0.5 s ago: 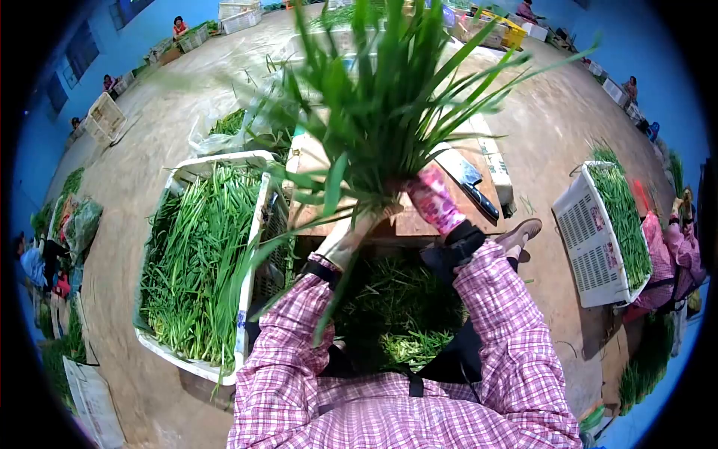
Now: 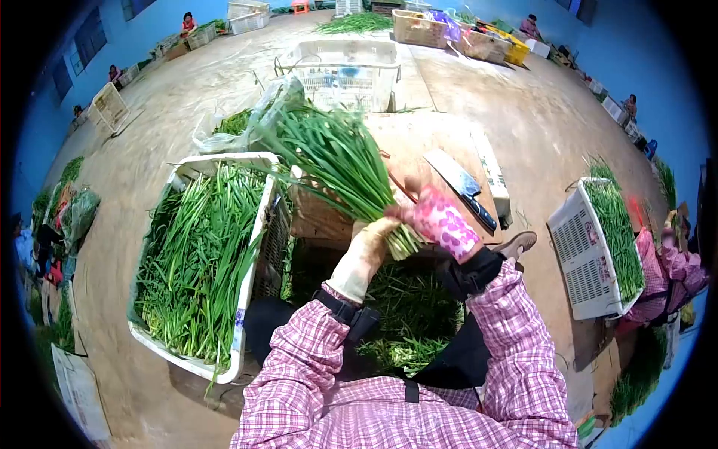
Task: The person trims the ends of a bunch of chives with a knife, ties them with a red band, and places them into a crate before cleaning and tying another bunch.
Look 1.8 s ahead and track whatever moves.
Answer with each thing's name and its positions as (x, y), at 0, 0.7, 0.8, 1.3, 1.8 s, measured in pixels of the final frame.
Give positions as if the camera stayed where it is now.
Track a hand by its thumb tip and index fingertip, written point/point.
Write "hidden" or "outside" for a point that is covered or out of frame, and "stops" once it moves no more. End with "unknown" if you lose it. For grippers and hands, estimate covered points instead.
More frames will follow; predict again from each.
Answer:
bunch of green chives: (342, 171) (465, 99) (449, 104) (486, 117) (530, 125)
red band: (399, 185) (399, 185) (399, 185) (399, 185) (412, 201)
left hand: (394, 217)/(397, 205) (481, 157)/(475, 130) (449, 165)/(445, 141) (447, 135)/(438, 112) (375, 165)/(373, 164)
right hand: (388, 214)/(412, 182) (425, 182)/(434, 173) (409, 197)/(413, 185) (454, 177)/(446, 171) (520, 148)/(505, 143)

